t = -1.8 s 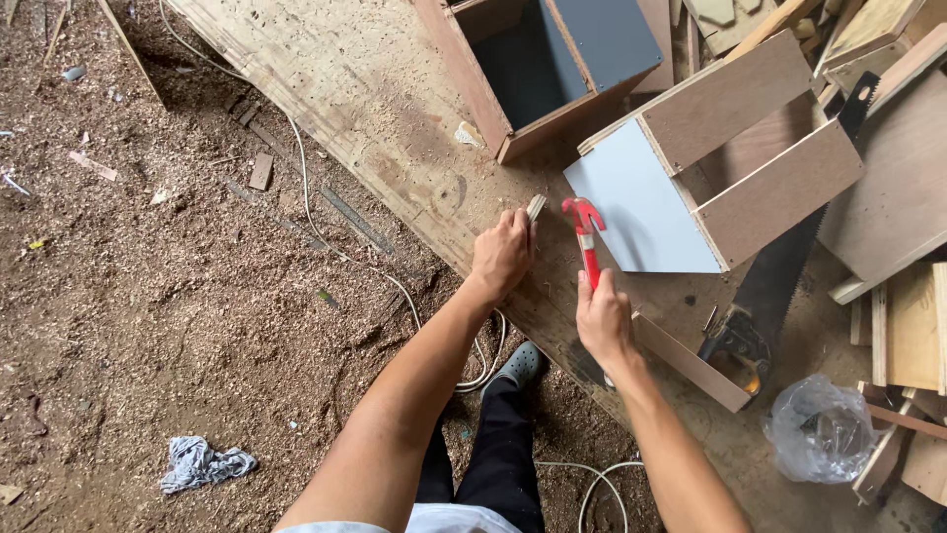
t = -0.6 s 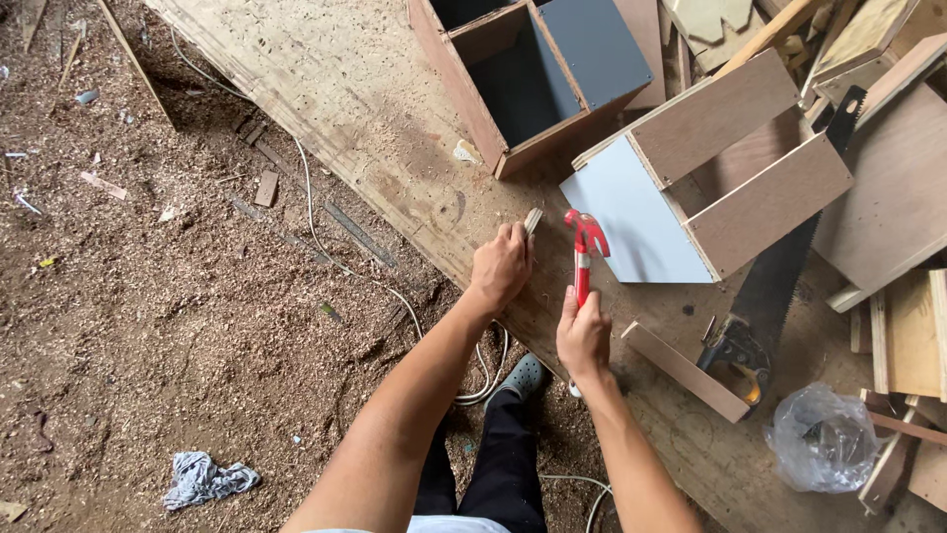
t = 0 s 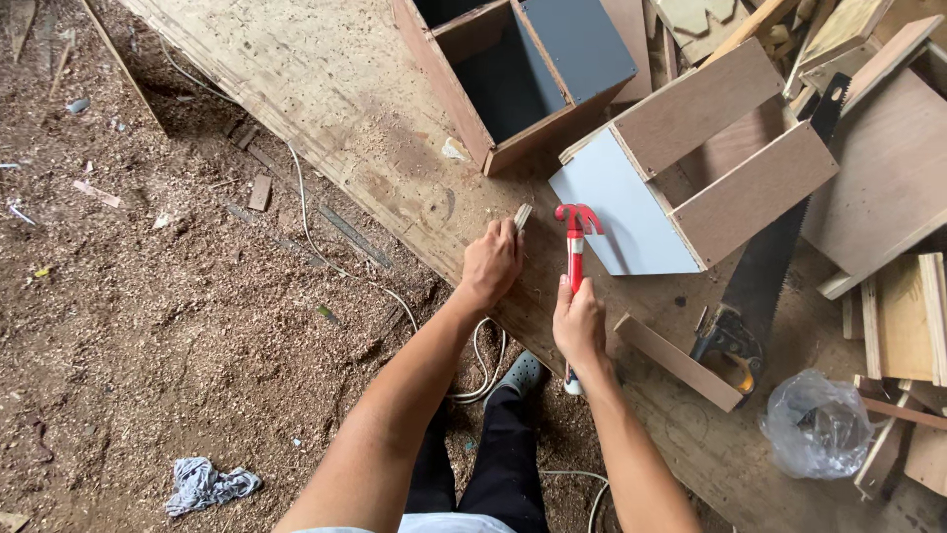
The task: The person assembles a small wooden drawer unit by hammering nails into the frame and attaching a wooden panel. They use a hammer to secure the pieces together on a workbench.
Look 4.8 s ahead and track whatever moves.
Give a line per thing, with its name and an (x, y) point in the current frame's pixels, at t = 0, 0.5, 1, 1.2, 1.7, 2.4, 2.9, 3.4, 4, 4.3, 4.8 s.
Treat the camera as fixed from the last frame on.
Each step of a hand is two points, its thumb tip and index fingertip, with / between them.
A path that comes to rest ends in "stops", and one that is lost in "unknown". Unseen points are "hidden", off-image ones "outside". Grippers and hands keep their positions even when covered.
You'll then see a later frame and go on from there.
red claw hammer: (574, 271) (554, 310) (577, 314) (578, 339) (558, 451) (484, 500) (593, 433) (624, 382) (601, 386) (662, 405) (661, 422)
plywood strip with nails: (519, 222) (492, 253) (473, 276) (476, 287) (485, 298) (485, 272) (483, 290) (467, 279) (479, 322) (551, 379) (570, 387)
plywood strip: (678, 363) (678, 363) (678, 363) (678, 363) (678, 363) (678, 363) (678, 363) (612, 367) (615, 376) (592, 366) (592, 366)
left hand: (522, 232)/(509, 229) (509, 233)/(503, 216) (522, 273)/(507, 248) (530, 297)/(522, 265) (515, 337)/(529, 302) (517, 323)/(519, 282) (523, 329)/(523, 289) (518, 289)/(505, 260) (521, 305)/(495, 282) (597, 373)/(585, 343) (610, 373)/(608, 353)
right hand: (561, 276)/(567, 289) (545, 317)/(546, 330) (568, 321)/(571, 340) (571, 348)/(570, 370) (550, 448)/(535, 460) (472, 514)/(457, 518) (574, 432)/(577, 443) (610, 387)/(625, 383) (594, 391)/(602, 381) (637, 405)/(644, 416) (647, 427)/(644, 439)

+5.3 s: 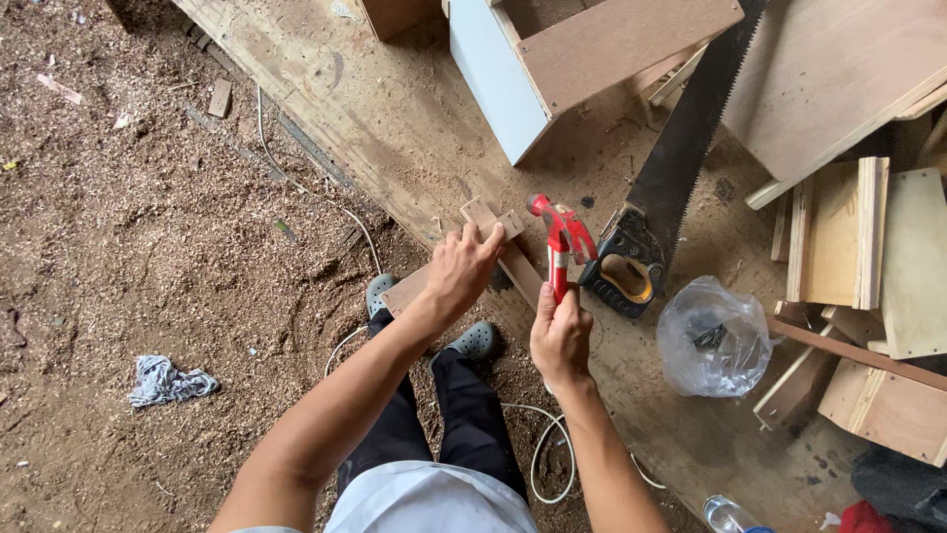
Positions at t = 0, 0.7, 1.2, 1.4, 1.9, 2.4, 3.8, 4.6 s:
red claw hammer: (558, 274) (545, 260) (569, 260) (549, 259) (565, 262) (568, 252) (579, 251) (581, 248)
plywood strip with nails: (451, 264) (449, 260) (451, 266) (452, 264) (442, 249) (443, 248) (433, 236) (438, 207)
right hand: (546, 285)/(545, 297) (538, 268)/(541, 284) (553, 260)/(547, 276) (544, 265)/(543, 285) (560, 265)/(566, 285) (557, 259)/(556, 282) (577, 239)/(576, 268) (575, 224)/(580, 262)

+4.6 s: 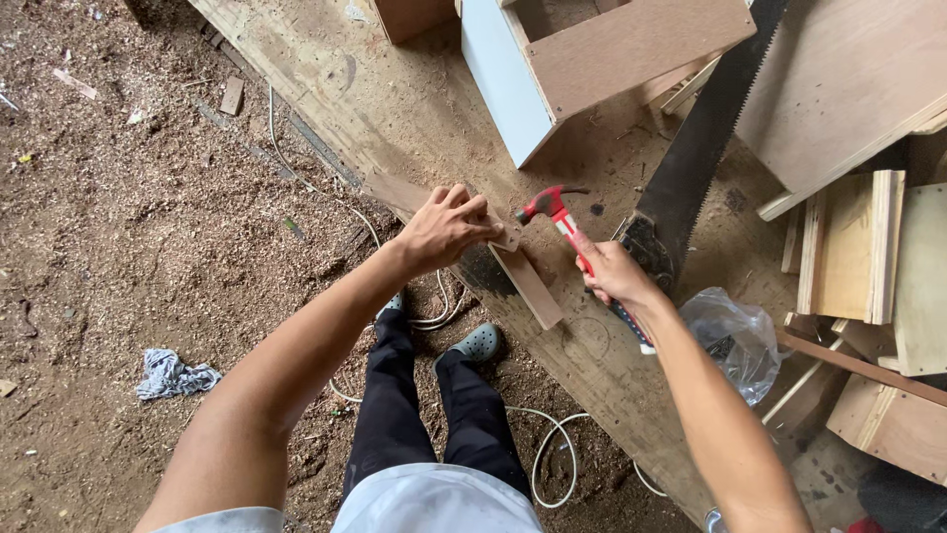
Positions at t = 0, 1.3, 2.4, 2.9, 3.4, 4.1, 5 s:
red claw hammer: (586, 258) (582, 309) (562, 320) (605, 245) (706, 124) outside outside
plywood strip with nails: (442, 212) (443, 241) (471, 222) (487, 84) (491, 55) (502, 46) (504, 59)
left hand: (480, 241)/(500, 233) (495, 239)/(489, 208) (523, 221)/(531, 190) (587, 27)/outside (569, 11)/(548, 11) (591, 29)/(588, 17) (584, 43)/(600, 29)
right hand: (581, 234)/(585, 272) (576, 295)/(575, 323) (556, 314)/(534, 327) (598, 229)/(576, 255) (694, 119)/(667, 153) outside outside/(747, 45)

